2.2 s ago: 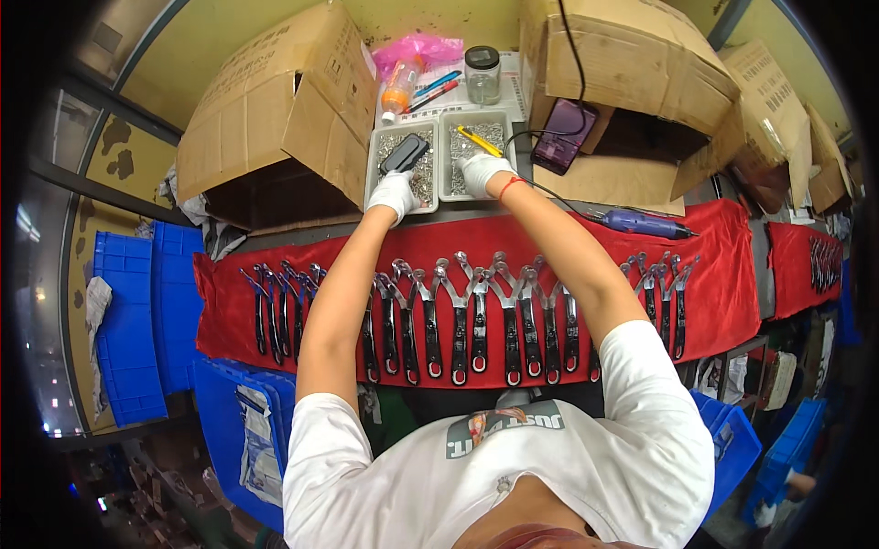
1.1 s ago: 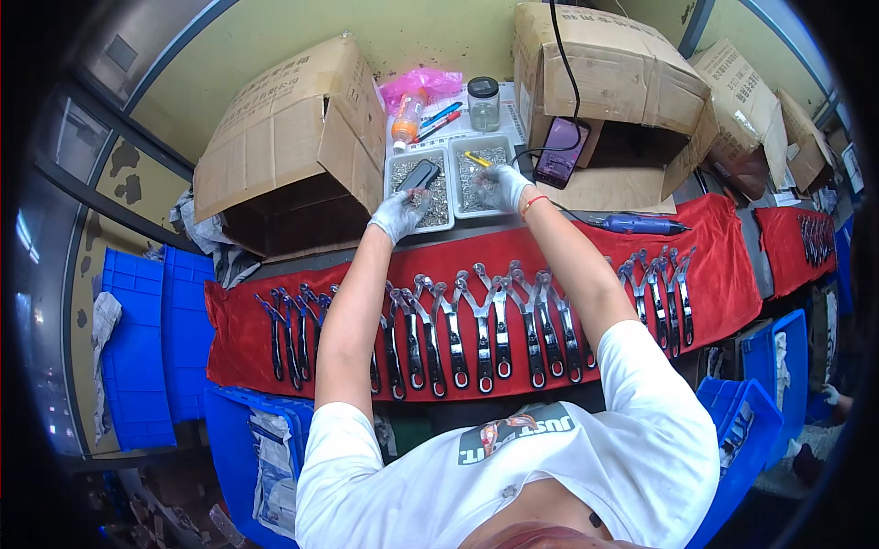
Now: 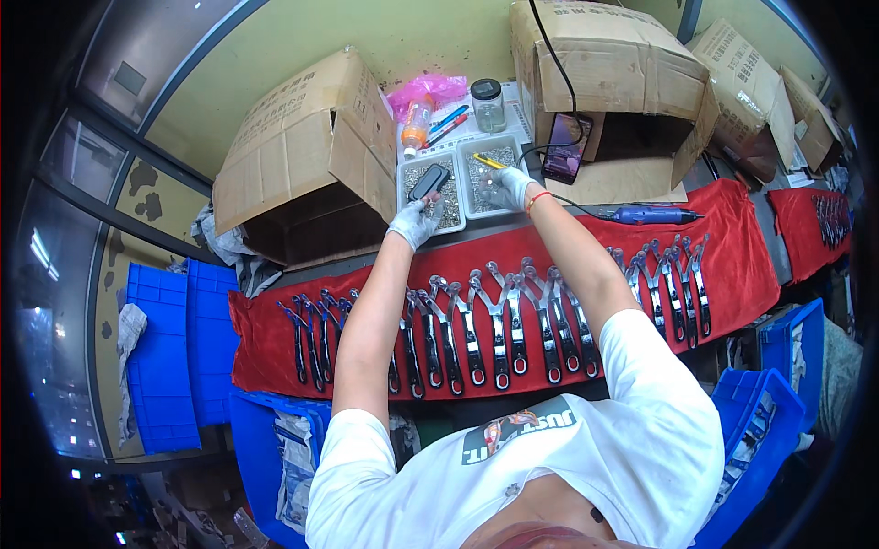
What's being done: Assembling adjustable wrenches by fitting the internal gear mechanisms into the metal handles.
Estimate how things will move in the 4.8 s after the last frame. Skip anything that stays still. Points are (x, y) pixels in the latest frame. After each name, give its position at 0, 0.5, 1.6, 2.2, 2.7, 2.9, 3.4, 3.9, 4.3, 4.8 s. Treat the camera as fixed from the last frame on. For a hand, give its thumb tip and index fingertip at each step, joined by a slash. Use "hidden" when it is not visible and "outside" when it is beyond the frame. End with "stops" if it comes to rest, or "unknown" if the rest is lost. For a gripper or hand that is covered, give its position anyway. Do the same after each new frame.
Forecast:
handful of small metal pins: (431, 206) (454, 210) (687, 276) (687, 278) (687, 279) (681, 279) (673, 282) (668, 280) (664, 277) (659, 274)
handful of small metal gears: (497, 183) (538, 200) (705, 308) (715, 331) (696, 311) (698, 312) (701, 311) (715, 340) (708, 340) (702, 335)
left hand: (425, 196)/(434, 193) (457, 196)/(460, 189) (697, 283)/(689, 284) (685, 285)/(682, 283) (696, 281)/(693, 283) (692, 276)/(690, 280) (683, 280)/(683, 282) (675, 298)/(673, 293) (679, 291)/(676, 291) (672, 277)/(668, 279)
right hand: (490, 177)/(485, 173) (534, 185)/(526, 185) (703, 309)/(701, 310) (722, 320)/(717, 317) (691, 312)/(695, 314) (692, 313)/(696, 315) (693, 313)/(699, 318) (721, 332)/(716, 325) (716, 329)/(706, 326) (703, 326)/(700, 322)

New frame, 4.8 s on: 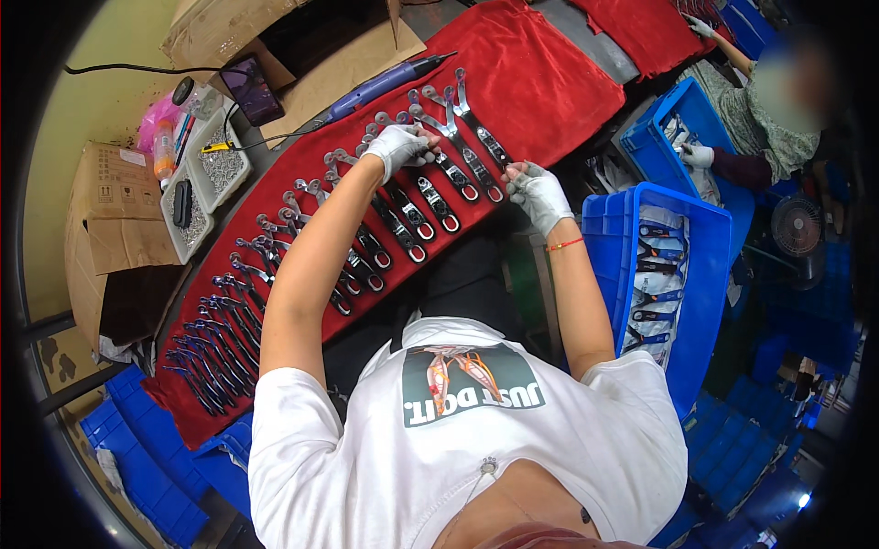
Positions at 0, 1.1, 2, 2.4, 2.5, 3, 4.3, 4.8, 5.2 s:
handful of small metal pins: (422, 143) hidden (423, 145) (403, 166) (404, 167) hidden (391, 176) hidden hidden
handful of small metal gears: (516, 180) (513, 181) (493, 181) (472, 171) (469, 173) (481, 177) (471, 217) stops
left hand: (439, 137)/(438, 141) (436, 176)/(428, 168) (432, 146)/(433, 146) (417, 162)/(418, 163) (419, 169)/(418, 172) (430, 184)/(421, 178) (405, 181)/(399, 182) (409, 183)/(404, 177) (410, 180)/(403, 172)
right hand: (511, 170)/(507, 167) (513, 167)/(503, 167) (493, 169)/(477, 166) (467, 177)/(471, 174) (465, 178)/(469, 175) (472, 166)/(469, 169) (471, 200)/(466, 197) (473, 199)/(462, 197) (465, 206)/(462, 205)

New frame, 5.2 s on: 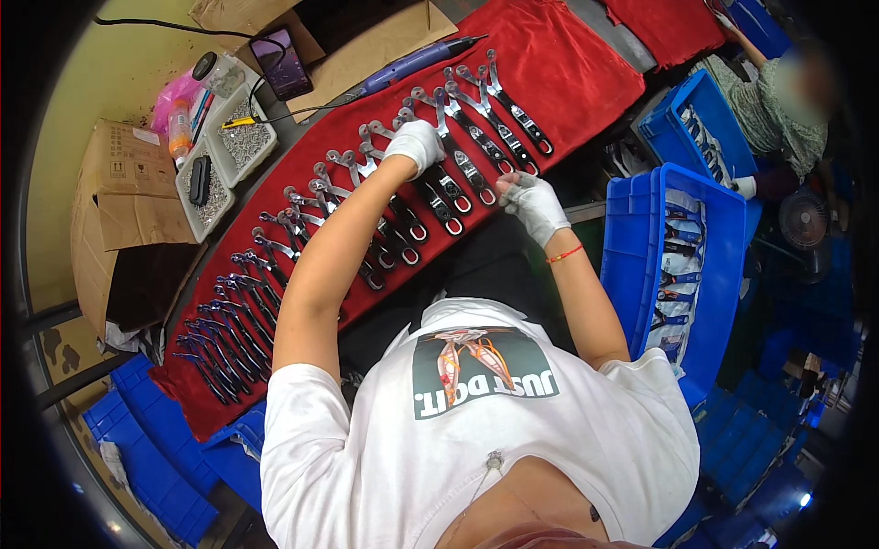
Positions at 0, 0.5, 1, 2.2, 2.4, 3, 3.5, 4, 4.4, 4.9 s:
handful of small metal pins: hidden hidden (412, 153) (429, 163) (414, 158) (393, 186) (378, 187) (380, 182) (397, 170) hidden
handful of small metal gears: (510, 189) (482, 181) (509, 185) (493, 179) (490, 176) (465, 183) (460, 181) (479, 188) (471, 210) (484, 213)
left hand: (442, 158)/(434, 149) (430, 166)/(426, 160) (429, 161)/(423, 158) (443, 172)/(442, 168) (422, 155)/(430, 152) (399, 179)/(404, 175) (391, 190)/(392, 187) (396, 195)/(390, 187) (413, 174)/(399, 176) (440, 166)/(424, 159)
right hand: (501, 181)/(497, 181) (474, 183)/(491, 182) (512, 176)/(502, 169) (487, 179)/(487, 178) (484, 180)/(491, 178) (460, 189)/(464, 185) (452, 187)/(463, 186) (476, 170)/(468, 179) (471, 200)/(461, 199) (485, 207)/(471, 202)

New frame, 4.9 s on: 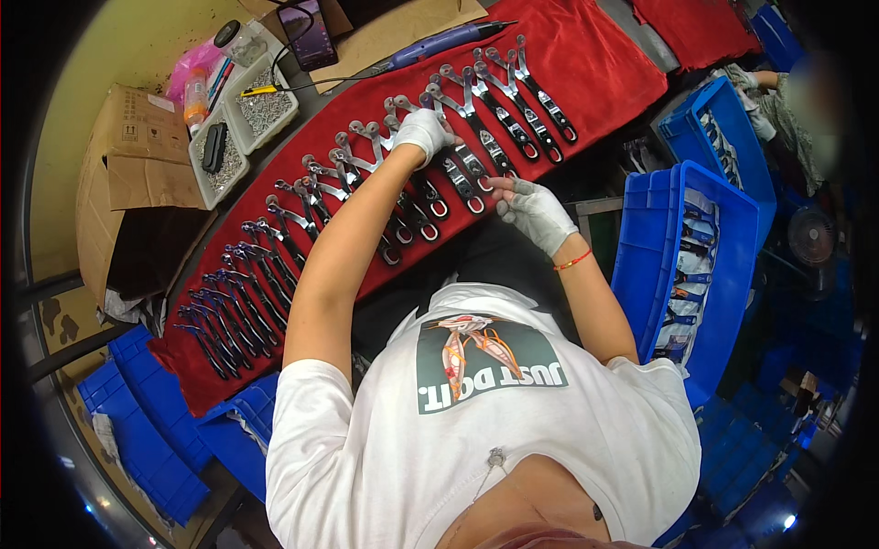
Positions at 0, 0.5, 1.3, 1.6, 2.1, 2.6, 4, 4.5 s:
handful of small metal pins: hidden hidden hidden (415, 156) (383, 176) (393, 180) (367, 186) (354, 189)
handful of small metal gears: (505, 195) (508, 186) (503, 188) (483, 183) (477, 182) (487, 197) (463, 187) (443, 182)
left hand: (461, 147)/(445, 139) (474, 166)/(463, 155) (478, 168)/(469, 157) (418, 152)/(430, 149) (399, 177)/(397, 181) (401, 189)/(400, 184) (381, 198)/(375, 192) (366, 189)/(373, 184)
right hand: (507, 189)/(493, 184) (507, 175)/(502, 172) (498, 177)/(488, 173) (474, 187)/(479, 183) (469, 179)/(478, 184) (485, 181)/(482, 186) (451, 179)/(455, 184) (438, 192)/(446, 186)

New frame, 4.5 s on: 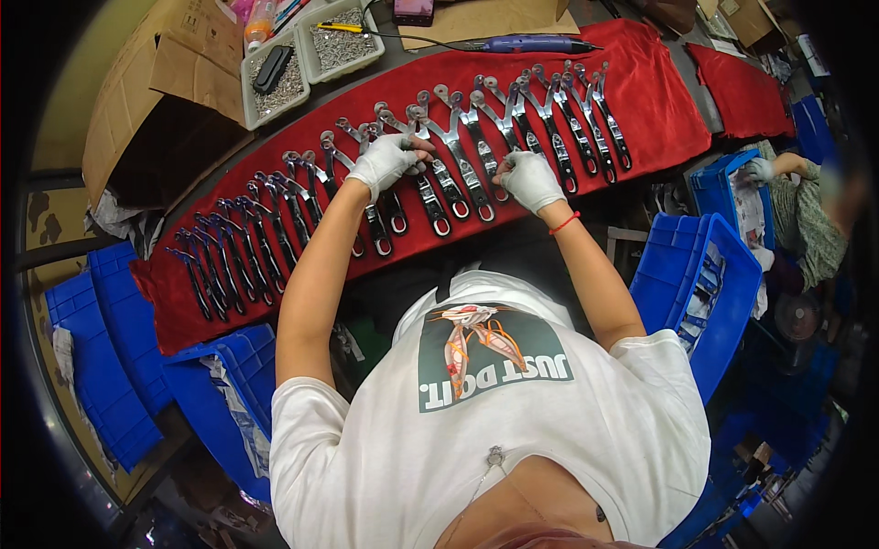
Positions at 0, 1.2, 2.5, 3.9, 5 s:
handful of small metal pins: (415, 151) (405, 167) (381, 162) (367, 183) (336, 192)
handful of small metal gears: (504, 170) (492, 189) (502, 185) (464, 190) (464, 200)
left hand: (429, 154)/(434, 152) (421, 179)/(415, 171) (389, 183)/(381, 171) (376, 200)/(367, 191) (348, 199)/(347, 193)
right hand: (497, 178)/(505, 175) (486, 193)/(484, 193) (501, 188)/(506, 183) (458, 190)/(451, 188) (454, 198)/(454, 198)

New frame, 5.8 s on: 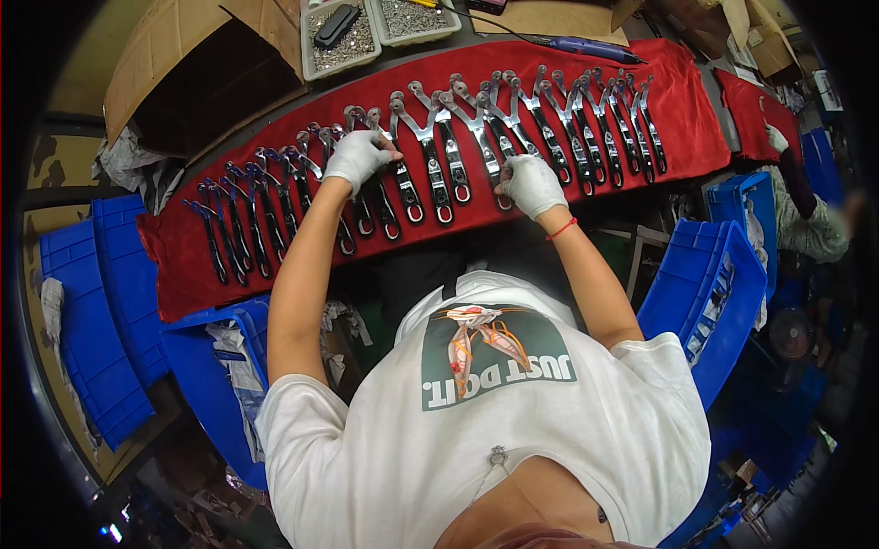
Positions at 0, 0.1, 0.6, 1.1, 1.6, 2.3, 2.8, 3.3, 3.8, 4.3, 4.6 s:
handful of small metal pins: (385, 147) (374, 148) (364, 175) (367, 166) (337, 173) (347, 173) (347, 170) (313, 182) (328, 191) (323, 183) (296, 185)
handful of small metal gears: (507, 176) (506, 174) (508, 168) (488, 172) (479, 169) (496, 171) (482, 175) (472, 170) (465, 179) (457, 186) (459, 192)
left hand: (398, 157)/(391, 154) (391, 159)/(382, 156) (377, 185)/(374, 180) (378, 180)/(374, 177) (340, 159)/(350, 164) (362, 177)/(358, 177) (358, 178)/(355, 175) (317, 176)/(324, 169) (341, 203)/(332, 197) (339, 192)/(339, 184) (297, 181)/(305, 172)
right hand: (504, 189)/(510, 180) (504, 191)/(512, 180) (502, 168)/(497, 167) (488, 161)/(476, 165) (476, 160)/(469, 162) (496, 150)/(492, 156) (474, 168)/(474, 167) (469, 176)/(473, 172) (466, 174)/(460, 167) (461, 174)/(451, 172) (458, 176)/(450, 175)

